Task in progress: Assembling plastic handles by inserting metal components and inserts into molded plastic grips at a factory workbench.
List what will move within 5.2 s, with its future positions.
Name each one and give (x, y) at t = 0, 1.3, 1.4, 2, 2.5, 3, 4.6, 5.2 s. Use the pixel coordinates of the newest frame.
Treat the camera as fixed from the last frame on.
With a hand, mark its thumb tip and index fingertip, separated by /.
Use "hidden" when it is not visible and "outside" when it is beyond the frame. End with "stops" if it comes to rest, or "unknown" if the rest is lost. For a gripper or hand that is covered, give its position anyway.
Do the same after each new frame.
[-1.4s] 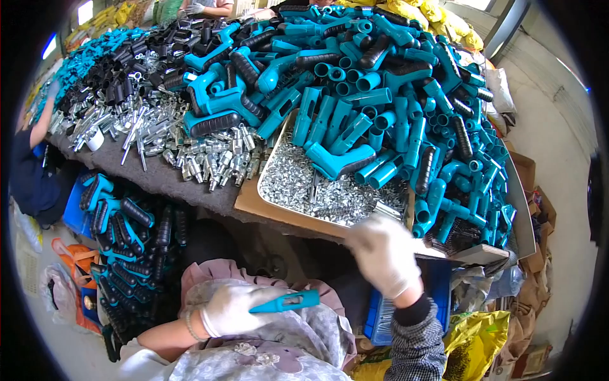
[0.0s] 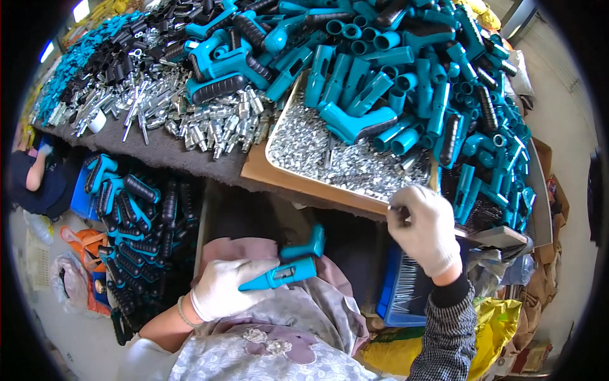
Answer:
teal slotted plastic barrel: (283, 274) (284, 308) (283, 307) (278, 306) (283, 302) (282, 299) (264, 245) (245, 237)
small metal insert: (393, 209) (275, 285) (278, 291) hidden hidden hidden hidden hidden
left hand: (273, 288)/(278, 263) (275, 319)/(277, 299) (274, 318)/(275, 298) (273, 319)/(278, 298) (265, 312)/(280, 290) (270, 315)/(282, 287) (258, 261)/(255, 244) (251, 252)/(251, 238)
right hand: (394, 207)/(397, 203) (288, 285)/(287, 282) (289, 291)/(288, 288) (283, 314)/(290, 290) (285, 316)/(287, 294) (290, 309)/(295, 295) (349, 230)/(345, 228) (347, 261)/(351, 253)

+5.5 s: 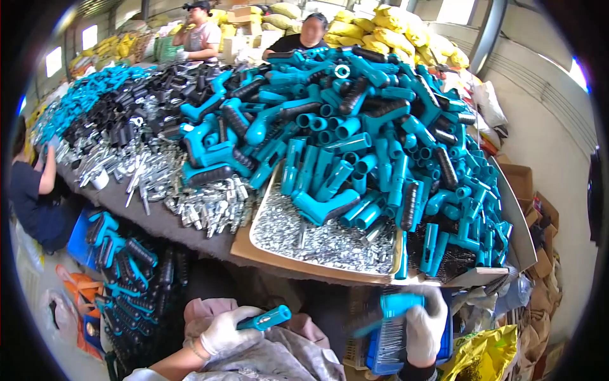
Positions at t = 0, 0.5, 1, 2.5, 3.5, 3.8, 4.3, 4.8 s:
teal slotted plastic barrel: (267, 319) (252, 327) (260, 322) (276, 328) (276, 333) (300, 328) (278, 311) (265, 298)
teal and black pistol grip: (392, 308) (303, 193) (306, 221) stops
left hand: (260, 334)/(262, 315) (252, 343)/(246, 320) (257, 339)/(256, 314) (260, 338)/(268, 315) (280, 347)/(279, 304) (281, 340)/(289, 323) (269, 330)/(268, 310) (256, 317)/(260, 299)
right hand: (406, 304)/(407, 290) (322, 210)/(324, 201) (368, 252)/(366, 252) (343, 279)/(343, 276) (302, 337)/(296, 321) (364, 257)/(369, 255) (342, 281)/(344, 278) (270, 312)/(275, 309)

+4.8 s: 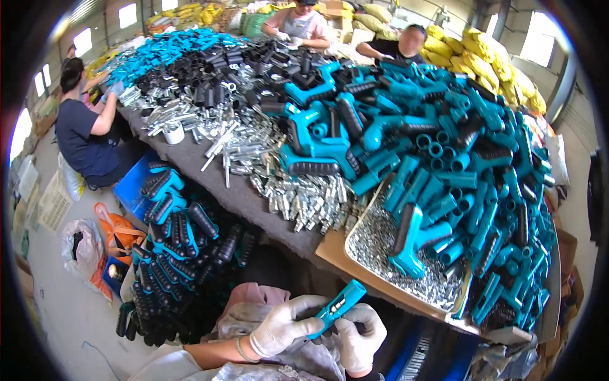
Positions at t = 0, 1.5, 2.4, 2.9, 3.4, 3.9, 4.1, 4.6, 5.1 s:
teal slotted plastic barrel: (337, 307) (216, 235) (322, 351) (332, 343) (328, 329) (331, 340) (332, 339) (337, 345) (326, 329)
teal and black pistol grip: (407, 246) (407, 246) (407, 246) (407, 246) (407, 246) (407, 246) (407, 246) (407, 246) (405, 231)
black plastic sleeve: hidden hidden (350, 335) (340, 332) (331, 329) (335, 339) (336, 339) (346, 346) (331, 329)
left hand: (323, 323)/(330, 305) (199, 242)/(221, 237) (324, 343)/(332, 345) (338, 359)/(338, 338) (326, 347)/(334, 321) (326, 354)/(341, 328) (328, 355)/(344, 328) (336, 359)/(351, 334) (330, 351)/(336, 314)
right hand: (336, 321)/(343, 320) (240, 99)/(245, 96) (366, 344)/(367, 329) (351, 357)/(351, 348) (480, 332)/(483, 329) (415, 349)/(415, 345) (416, 349)/(417, 345) (371, 345)/(370, 343) (389, 251)/(421, 225)

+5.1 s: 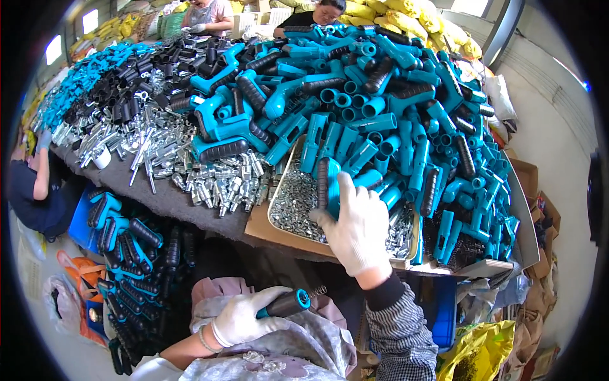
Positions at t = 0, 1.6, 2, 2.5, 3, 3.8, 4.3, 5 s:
teal slotted plastic barrel: (281, 306) (254, 339) (251, 312) (230, 299) (225, 300) (280, 297) (276, 300) (301, 318)
teal and black pistol grip: (329, 189) (331, 316) (325, 304) (283, 285) (272, 285) (307, 303) (328, 313) (350, 322)
black plastic sleeve: (285, 305) (271, 339) (264, 309) (238, 295) (233, 297) hidden hidden hidden
silver metal nozzle fitting: hidden hidden hidden hidden hidden hidden (198, 233) (265, 300)
left hand: (291, 327)/(286, 289) (258, 345)/(262, 340) (245, 328)/(249, 308) (234, 315)/(236, 298) (241, 318)/(244, 304) (184, 189)/(189, 181) (196, 233)/(199, 229) (260, 304)/(267, 297)
right hand: (320, 213)/(345, 178) (319, 341)/(290, 341) (355, 299)/(333, 274) (322, 307)/(302, 290) (282, 315)/(285, 295) (270, 310)/(271, 290) (261, 306)/(260, 277) (282, 324)/(283, 304)

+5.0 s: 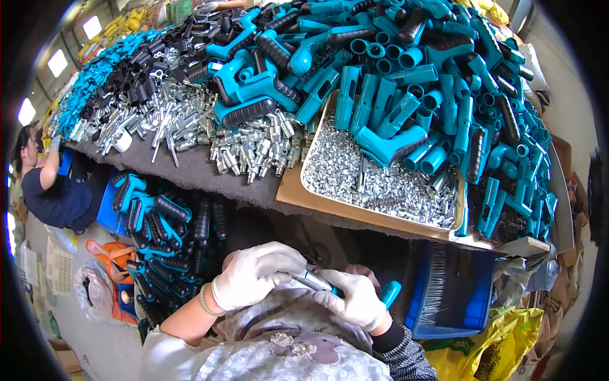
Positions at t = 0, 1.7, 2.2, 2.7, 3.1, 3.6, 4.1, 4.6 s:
teal and black pistol grip: (386, 297) (392, 313) (368, 282) (352, 280) (341, 278) (351, 272) (319, 280) (323, 263)
silver metal nozzle fitting: (296, 273) (290, 301) hidden hidden hidden hidden hidden (276, 298)
left hand: (290, 277)/(298, 270) (293, 297)/(302, 291) (325, 354)/(308, 348) (282, 367)/(295, 365) (300, 307)/(312, 303) (338, 296)/(343, 295) (312, 360)/(326, 355) (309, 310)/(305, 271)
right hand: (314, 299)/(316, 277) (310, 313)/(312, 293) (296, 318)/(285, 297) (272, 333)/(254, 307) (277, 312)/(271, 280) (301, 315)/(287, 293) (292, 327)/(275, 308) (299, 297)/(293, 283)

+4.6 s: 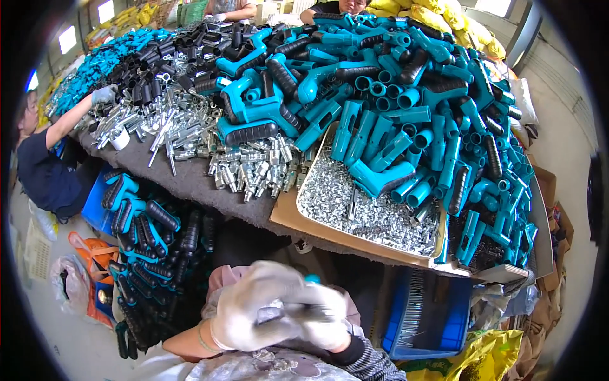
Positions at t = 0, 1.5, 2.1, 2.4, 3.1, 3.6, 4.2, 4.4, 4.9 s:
teal and black pistol grip: (312, 282) hidden hidden (216, 255) hidden hidden hidden hidden hidden
silver metal tube with rod: hidden hidden hidden hidden hidden hidden (170, 139) (180, 155) (223, 211)
left hand: (300, 325)/(301, 288) (310, 290)/(307, 276) (306, 287)/(305, 279) (215, 278)/(210, 251) (181, 226)/(169, 205) (189, 201)/(192, 195) (158, 156)/(158, 140) (148, 129)/(141, 130) (223, 217)/(224, 200)
right hand: (287, 313)/(283, 299) (303, 246)/(304, 241) (305, 260)/(311, 253) (349, 263)/(340, 260) (335, 270)/(329, 267) (264, 274)/(256, 270) (245, 248)/(238, 246) (234, 250)/(227, 249) (257, 257)/(250, 248)

